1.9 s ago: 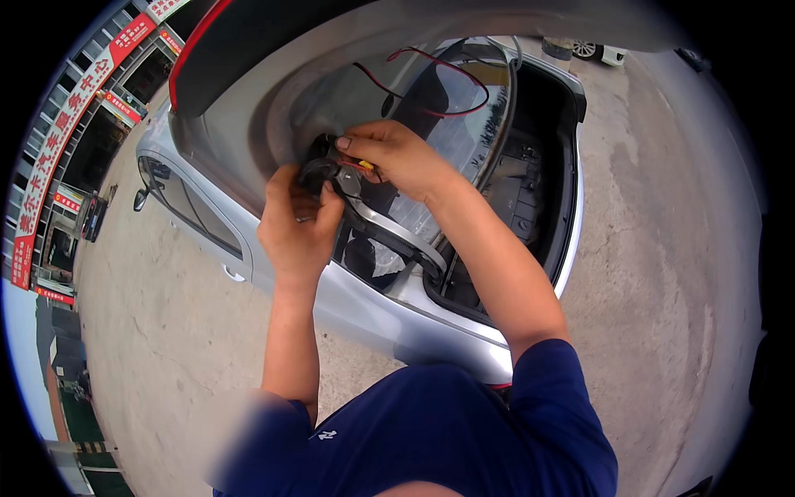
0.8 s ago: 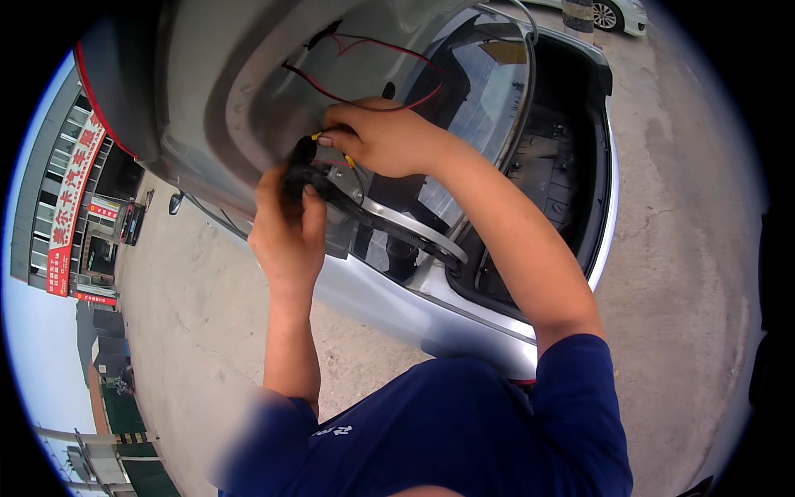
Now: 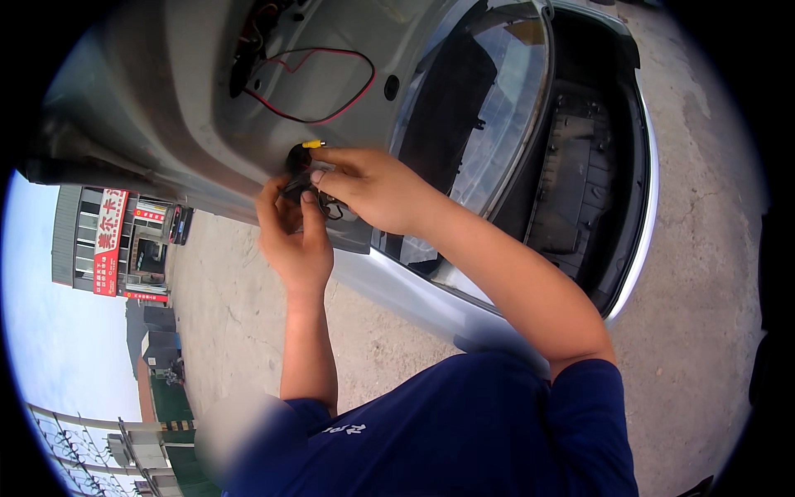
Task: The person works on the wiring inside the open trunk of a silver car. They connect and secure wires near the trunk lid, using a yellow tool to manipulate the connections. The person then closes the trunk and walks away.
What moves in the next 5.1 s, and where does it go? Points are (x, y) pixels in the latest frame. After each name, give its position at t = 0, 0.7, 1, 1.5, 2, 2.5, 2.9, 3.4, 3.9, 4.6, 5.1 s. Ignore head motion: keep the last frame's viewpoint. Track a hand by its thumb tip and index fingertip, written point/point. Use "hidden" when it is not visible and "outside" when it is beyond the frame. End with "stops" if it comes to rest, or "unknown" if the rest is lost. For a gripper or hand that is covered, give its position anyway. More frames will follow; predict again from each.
black rubber wiring grommet: (298, 189) (315, 186) (317, 181) (325, 181) (323, 180) (319, 175) (319, 179) (316, 180) (319, 181) (304, 180) (300, 186)
video cable with yellow plug and red lead: (312, 144) (312, 148) (316, 146) (322, 139) (328, 133) (326, 137) (323, 141) (325, 136) (330, 136) (311, 147) (310, 149)
left hand: (305, 193)/(288, 174) (324, 195)/(301, 185) (328, 188)/(303, 177) (334, 186)/(311, 173) (334, 184)/(311, 173) (331, 185)/(307, 173) (331, 189)/(303, 173) (329, 189)/(298, 177) (330, 190)/(298, 176) (318, 192)/(283, 179) (317, 194)/(282, 185)
right hand: (323, 181)/(312, 175) (312, 159)/(318, 167) (313, 157)/(320, 159) (322, 152)/(332, 148) (326, 147)/(337, 152) (320, 142)/(341, 144) (314, 155)/(325, 147) (316, 155)/(339, 152) (331, 152)/(346, 142) (315, 166)/(316, 161) (310, 170)/(314, 170)

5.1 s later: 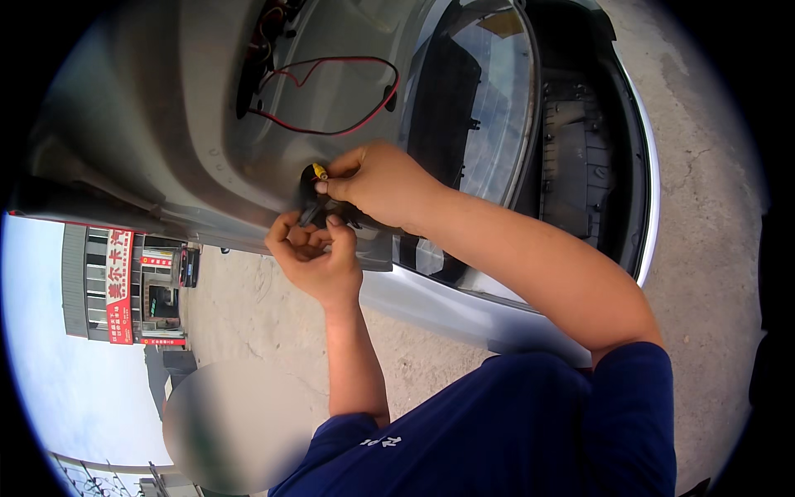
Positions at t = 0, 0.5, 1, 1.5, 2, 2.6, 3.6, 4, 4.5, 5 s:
left hand: (333, 218)/(295, 213) (331, 220)/(293, 214) (340, 218)/(301, 211) (343, 212)/(304, 203) (332, 217)/(296, 209) (338, 216)/(300, 209) (337, 216)/(302, 212) (337, 217)/(302, 213) (334, 233)/(300, 226) (355, 188)/(327, 164)
right hand: (323, 194)/(327, 193) (324, 185)/(331, 186) (332, 188)/(339, 178) (322, 175)/(335, 170) (320, 178)/(329, 158) (336, 185)/(323, 167) (341, 191)/(344, 184) (320, 179)/(344, 171) (532, 176)/(525, 158) (619, 221)/(615, 215)

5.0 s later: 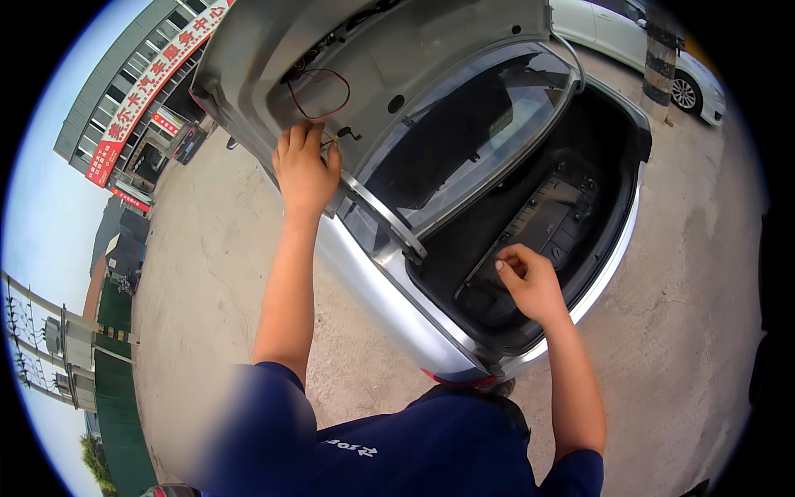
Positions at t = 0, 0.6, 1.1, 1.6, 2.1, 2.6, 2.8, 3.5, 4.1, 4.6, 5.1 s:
black camera cable with red and yellow sockets: hidden hidden hidden hidden hidden hidden hidden hidden hidden (402, 11) (426, 27)
left hand: (329, 146)/(321, 125) (314, 151)/(304, 146) (309, 152)/(304, 144) (312, 157)/(308, 134) (313, 154)/(309, 135) (314, 151)/(311, 137) (313, 150)/(312, 136) (317, 149)/(310, 130) (316, 149)/(308, 132) (337, 115)/(343, 121) (360, 22)/(371, 18)
right hand: (501, 265)/(503, 261) (515, 278)/(515, 275) (445, 86)/(428, 60) (354, 30)/(359, 21) (371, 27)/(373, 23) (357, 29)/(351, 31) (361, 25)/(354, 26) (370, 10)/(358, 9) (372, 4)/(356, 2) (410, 2)/(396, 2) (427, 10)/(422, 13)

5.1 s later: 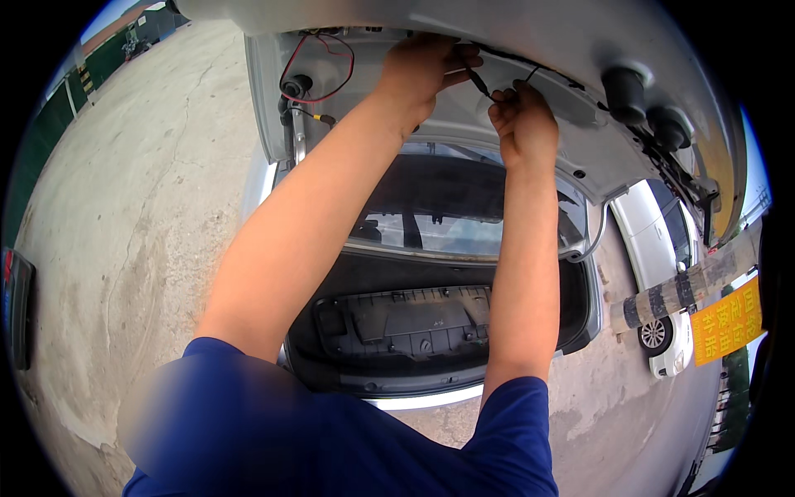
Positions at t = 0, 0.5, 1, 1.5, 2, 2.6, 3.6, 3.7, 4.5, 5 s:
black camera cable with red and yellow sockets: (499, 97) (461, 93) (472, 119) (460, 143) (451, 142) (454, 131) (494, 127) (499, 127) (500, 137) (489, 127)
black power plug stub: (477, 81) (440, 49) (448, 46) (434, 62) (435, 64) (429, 62) (429, 63) (433, 61) (415, 75) (356, 261)
left hand: (449, 36)/(465, 43) (469, 117)/(477, 114) (400, 90)/(410, 79) (422, 57)/(433, 55) (427, 68)/(430, 57) (425, 73)/(434, 63) (481, 158)/(465, 161) (474, 185)/(447, 198) (424, 47)/(431, 58) (344, 257)/(356, 255)
right hand: (521, 86)/(514, 84) (464, 80)/(477, 75) (458, 57)/(452, 59) (438, 75)/(432, 93) (440, 70)/(444, 74) (450, 71)/(450, 82) (424, 80)/(438, 89) (426, 78)/(436, 90) (432, 117)/(438, 120) (367, 274)/(372, 249)

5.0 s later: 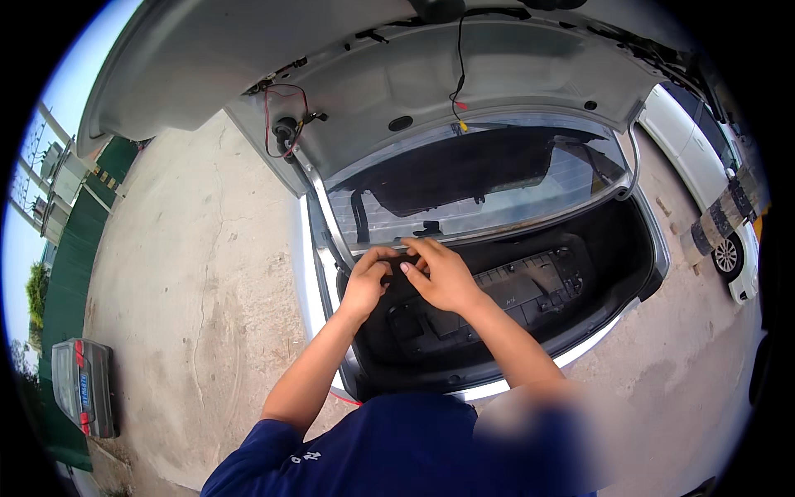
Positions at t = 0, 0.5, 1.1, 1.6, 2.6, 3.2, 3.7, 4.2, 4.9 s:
short black cable with yellow RCA plug: (304, 121) (304, 121) (304, 121) (304, 121) (327, 149) stops
black power plug stub: (395, 260) (395, 361) (329, 370) (260, 345) hidden hidden hidden hidden hidden
black RCA socket stub: (316, 117) (316, 117) (316, 117) (320, 115) (334, 150) (339, 188) (391, 248) (355, 343) (275, 394)
left hand: (384, 259)/(395, 254) (397, 362)/(401, 351) (325, 358)/(333, 365) (263, 334)/(263, 337) (328, 137)/(342, 147) (315, 134)/(331, 144) (327, 182)/(333, 175) (348, 335)/(345, 343) (262, 335)/(257, 323)
right hand: (406, 269)/(405, 245) (397, 375)/(396, 364) (380, 345)/(381, 341) (331, 130)/(343, 111) (348, 145)/(351, 153) (353, 175)/(359, 184) (401, 258)/(404, 260) (364, 352)/(357, 343) (378, 340)/(374, 339)

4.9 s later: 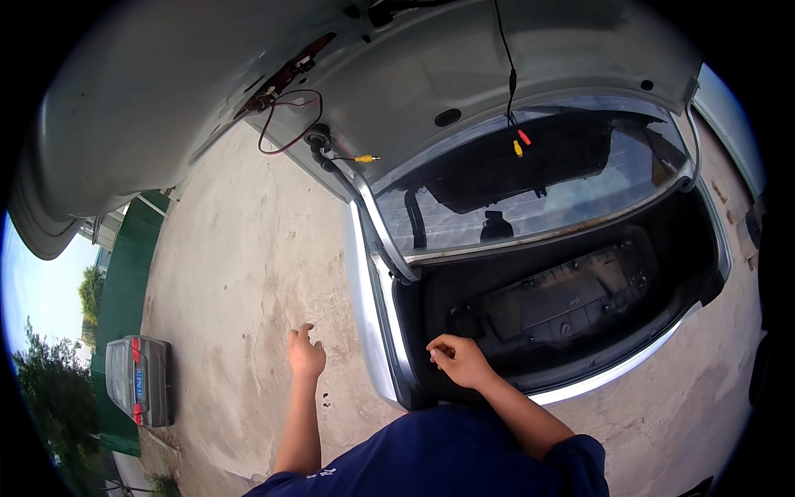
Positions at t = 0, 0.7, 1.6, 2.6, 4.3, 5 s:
short black cable with yellow RCA plug: (364, 159) (364, 159) (364, 159) (364, 159) (359, 177) (343, 150)
left hand: (315, 342)/(310, 330) (332, 131)/(312, 127) (322, 130)/(302, 118) (280, 111)/(282, 104) (272, 118)/(272, 100) (336, 139)/(310, 133)
right hand: (433, 352)/(431, 350) (457, 357)/(453, 354) (466, 309)/(463, 307) (463, 342)/(459, 341) (367, 182)/(357, 175) (341, 151)/(338, 147)

